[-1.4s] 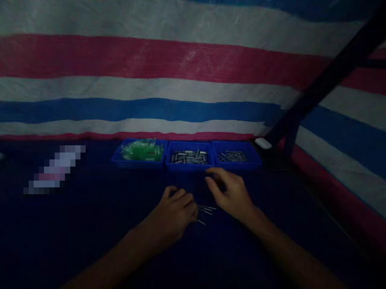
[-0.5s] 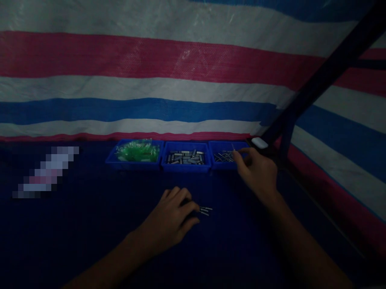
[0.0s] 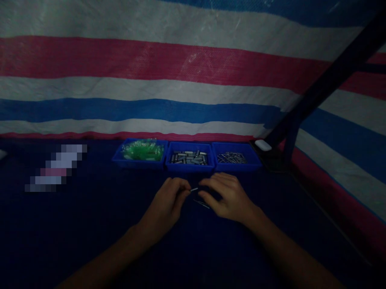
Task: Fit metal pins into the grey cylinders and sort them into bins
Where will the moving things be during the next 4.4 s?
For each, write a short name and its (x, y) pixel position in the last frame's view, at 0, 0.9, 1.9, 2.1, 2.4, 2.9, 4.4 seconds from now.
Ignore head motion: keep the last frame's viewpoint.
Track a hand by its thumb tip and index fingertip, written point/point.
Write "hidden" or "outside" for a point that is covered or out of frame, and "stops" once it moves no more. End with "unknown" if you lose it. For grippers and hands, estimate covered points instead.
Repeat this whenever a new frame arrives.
blue plastic bin: (190, 157) (190, 157) (190, 157) (190, 157) (190, 157) (190, 157) (190, 167)
thin metal pin: (194, 189) (232, 153) hidden hidden hidden hidden hidden
thin metal pin: (205, 208) (205, 208) (193, 195) (224, 156) hidden hidden hidden
thin metal pin: (204, 206) (204, 206) (204, 206) (204, 206) (207, 213) (180, 192) hidden
batch of grey cylinders: (189, 158) (189, 158) (189, 158) (189, 158) (189, 158) (189, 158) (188, 171)
left hand: (186, 191)/(188, 193) (194, 207)/(201, 203) (187, 191)/(185, 204) (200, 207)/(202, 199) (200, 205)/(199, 207) (178, 186)/(181, 177) (188, 177)/(179, 167)
right hand: (201, 192)/(199, 187) (238, 155)/(241, 156) (201, 196)/(201, 197) (232, 162)/(230, 161) (215, 171)/(213, 166) (189, 199)/(183, 188) (240, 162)/(242, 157)

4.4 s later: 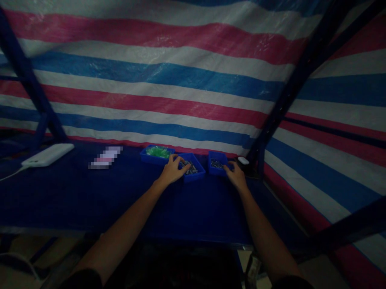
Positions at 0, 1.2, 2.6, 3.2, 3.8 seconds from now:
blue plastic bin: (191, 167) (186, 164) (188, 163) (184, 164) (183, 165)
blue plastic bin: (218, 164) (212, 162) (207, 163) stops
batch of metal pins: (217, 165) (211, 166) hidden (207, 172) (209, 173)
left hand: (189, 167)/(184, 163) (186, 169)/(188, 164) (197, 176)/(191, 158) (182, 177)/(180, 159) (181, 179)/(179, 161)
right hand: (225, 166)/(227, 166) (221, 161)/(223, 163) (206, 167)/(209, 164) (214, 170)/(214, 165) (211, 172)/(211, 165)

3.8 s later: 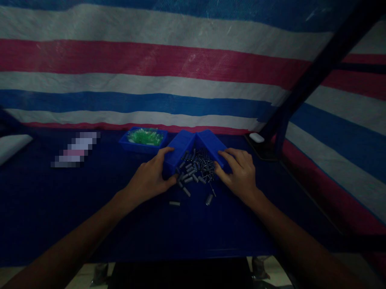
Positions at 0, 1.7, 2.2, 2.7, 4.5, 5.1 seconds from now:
blue plastic bin: (144, 141) (144, 141) (144, 141) (144, 141) (144, 142) (207, 166)
blue plastic bin: (178, 153) (127, 133) (177, 124) (184, 130) (190, 135) (190, 135)
blue plastic bin: (212, 150) (199, 154) (211, 148) (226, 139) (230, 135) (230, 135)
heap of green plastic bags: (145, 137) (145, 137) (145, 137) (145, 137) (141, 143) (199, 170)
left hand: (176, 175)/(171, 149) (107, 133)/(100, 118) (167, 116)/(158, 109) (173, 120)/(168, 110) (138, 158)/(137, 119) (200, 185)/(202, 140)
right hand: (218, 163)/(217, 153) (224, 165)/(215, 161) (233, 150)/(224, 138) (242, 131)/(238, 128) (203, 165)/(219, 144) unknown

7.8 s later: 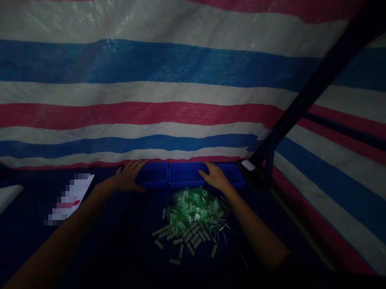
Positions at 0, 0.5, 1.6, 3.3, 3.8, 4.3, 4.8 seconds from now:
blue plastic bin: (148, 175) (146, 176) (145, 187) stops
blue plastic bin: (188, 174) (187, 174) (192, 182) (188, 185) stops
small green plastic bag: hidden hidden hidden (230, 204) (216, 193) (189, 217) (182, 230)
left hand: (144, 190)/(146, 161) (178, 175)/(174, 162) (173, 185)/(176, 166) unknown
right hand: (200, 171)/(203, 163) (201, 171)/(202, 162) (204, 180)/(206, 167) (228, 194)/(226, 186) (220, 195)/(219, 189) (202, 217)/(193, 217) (187, 223)/(183, 219)

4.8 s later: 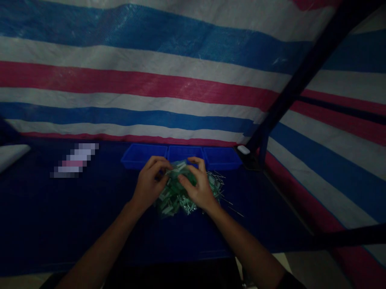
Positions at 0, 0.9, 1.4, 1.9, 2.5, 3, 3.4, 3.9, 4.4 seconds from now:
small green plastic bag: (179, 168) (142, 153) (136, 181) (136, 181) (136, 181) (136, 181) (136, 181) (136, 181) hidden
small green plastic bag: hidden hidden (183, 175) (182, 164) (180, 166) hidden hidden hidden hidden
small green plastic bag: hidden hidden hidden hidden hidden hidden hidden (193, 161) (149, 165)
left hand: (171, 173)/(173, 172) (150, 143)/(146, 139) (184, 176)/(182, 170) (176, 166)/(178, 162) (174, 160)/(174, 162) (170, 169)/(176, 166) (170, 169)/(172, 167) (179, 168)/(182, 168) (142, 149)/(141, 143)
right hand: (183, 175)/(179, 172) (197, 168)/(191, 163) (211, 160)/(206, 158) (195, 165)/(190, 173) (193, 175)/(186, 171) (202, 164)/(202, 159) (194, 167)/(191, 169) (194, 168)/(191, 163) (197, 167)/(191, 164)

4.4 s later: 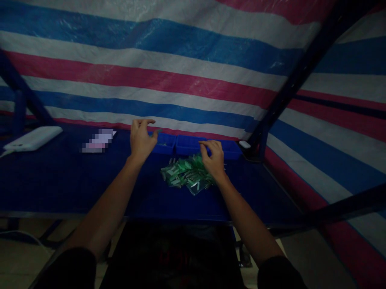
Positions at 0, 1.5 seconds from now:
left hand: (157, 129)/(157, 125) (193, 150)/(196, 152)

